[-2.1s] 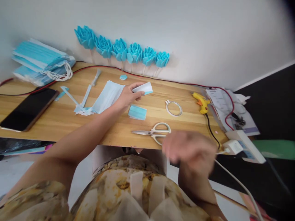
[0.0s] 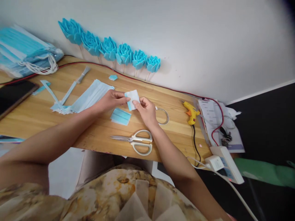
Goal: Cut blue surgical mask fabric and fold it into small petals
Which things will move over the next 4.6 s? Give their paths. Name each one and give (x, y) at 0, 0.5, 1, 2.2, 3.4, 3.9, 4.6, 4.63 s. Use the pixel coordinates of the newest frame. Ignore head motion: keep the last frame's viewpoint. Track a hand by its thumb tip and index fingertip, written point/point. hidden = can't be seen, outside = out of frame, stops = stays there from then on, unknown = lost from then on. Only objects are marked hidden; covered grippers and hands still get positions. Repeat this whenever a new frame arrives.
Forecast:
left hand: (132, 100)/(125, 103) (132, 99)/(125, 104) (131, 101)/(123, 106) (135, 105)/(127, 110) (135, 103)/(129, 109) (135, 101)/(128, 107) (132, 97)/(131, 100) (133, 98)/(131, 101)
right hand: (132, 101)/(134, 104) (137, 99)/(137, 105) (133, 101)/(136, 105) (137, 98)/(137, 104) (139, 98)/(138, 104) (130, 105)/(137, 90) (135, 100)/(140, 87) (135, 100)/(140, 88)

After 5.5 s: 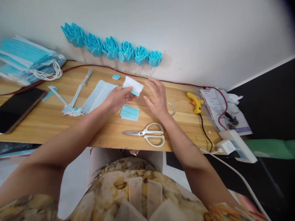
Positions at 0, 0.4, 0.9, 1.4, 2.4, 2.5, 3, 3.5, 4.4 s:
blue and white mask fabric piece: (133, 86) (137, 90) (138, 89) (138, 91) (141, 91) (141, 90) (142, 89) (144, 96) (142, 101)
left hand: (136, 87)/(135, 90) (141, 93)/(138, 96) (141, 95)/(140, 97) (141, 99)/(140, 96) (137, 92)/(137, 80) (139, 89)/(138, 81) (143, 93)/(138, 101) (145, 98)/(138, 105) (143, 97)/(137, 105)
right hand: (144, 96)/(142, 82) (142, 98)/(135, 97) (141, 97)/(139, 97) (143, 95)/(144, 96) (139, 98)/(139, 90) (140, 97)/(140, 90) (139, 97)/(140, 91) (154, 88)/(151, 76) (147, 98)/(142, 97)

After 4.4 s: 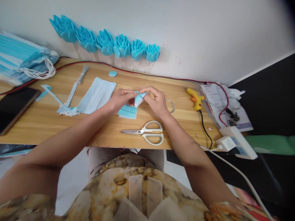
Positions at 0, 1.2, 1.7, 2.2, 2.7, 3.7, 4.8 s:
blue and white mask fabric piece: (139, 98) (140, 93) (141, 90) (141, 91) (140, 87) (142, 92) (142, 93)
left hand: (141, 94)/(134, 103) (138, 91)/(132, 101) (140, 92)/(136, 96) (140, 93)/(135, 99) (141, 91)/(135, 96) (140, 95)/(136, 100) (142, 93)/(136, 96)
right hand: (145, 95)/(139, 95) (140, 91)/(139, 95) stops

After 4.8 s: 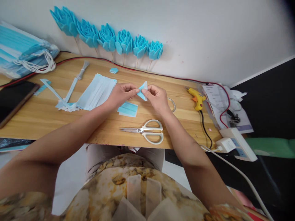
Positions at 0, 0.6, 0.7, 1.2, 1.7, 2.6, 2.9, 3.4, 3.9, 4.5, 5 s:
left hand: (143, 90)/(137, 93) (144, 92)/(138, 97) (144, 94)/(137, 99) (142, 89)/(134, 95) (140, 88)/(133, 94) (141, 91)/(133, 96) (140, 91)/(134, 96) (144, 91)/(135, 96) (143, 97)/(135, 101) (145, 94)/(137, 99) (144, 92)/(136, 97)
right hand: (140, 89)/(143, 94) (140, 90)/(144, 96) (140, 90)/(144, 95) (144, 86)/(144, 92) (147, 86)/(144, 83) (140, 91)/(142, 91) (140, 92)/(140, 84) (140, 91)/(140, 91) (141, 92)/(142, 92) (144, 90)/(138, 92) (146, 86)/(140, 84)

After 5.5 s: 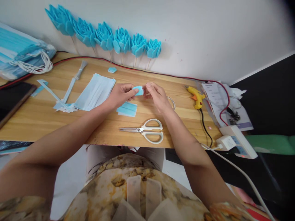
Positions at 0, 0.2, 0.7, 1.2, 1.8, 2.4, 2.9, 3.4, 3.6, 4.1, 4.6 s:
right hand: (147, 82)/(143, 92) (143, 85)/(144, 94) (141, 88)/(143, 93) (139, 91)/(143, 92) (139, 94)/(142, 96) (140, 89)/(142, 94) (141, 91)/(143, 94) (140, 92)/(142, 95) (142, 88)/(142, 94) (141, 90)/(141, 94) (140, 91)/(141, 93)

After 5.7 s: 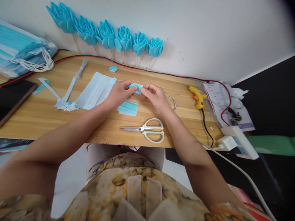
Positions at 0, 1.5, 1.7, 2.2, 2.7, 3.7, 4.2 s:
small white piece of tape: hidden hidden hidden hidden (164, 96) (163, 95) (161, 85)
left hand: (141, 87)/(135, 91) (136, 87)/(134, 87) (138, 85)/(135, 81) (140, 88)/(135, 92) stops
right hand: (140, 89)/(142, 93) (142, 88)/(145, 92) (142, 88)/(145, 92) (145, 85)/(143, 92) (163, 72)/(162, 80) (164, 95)/(163, 96) (160, 85)/(161, 88)

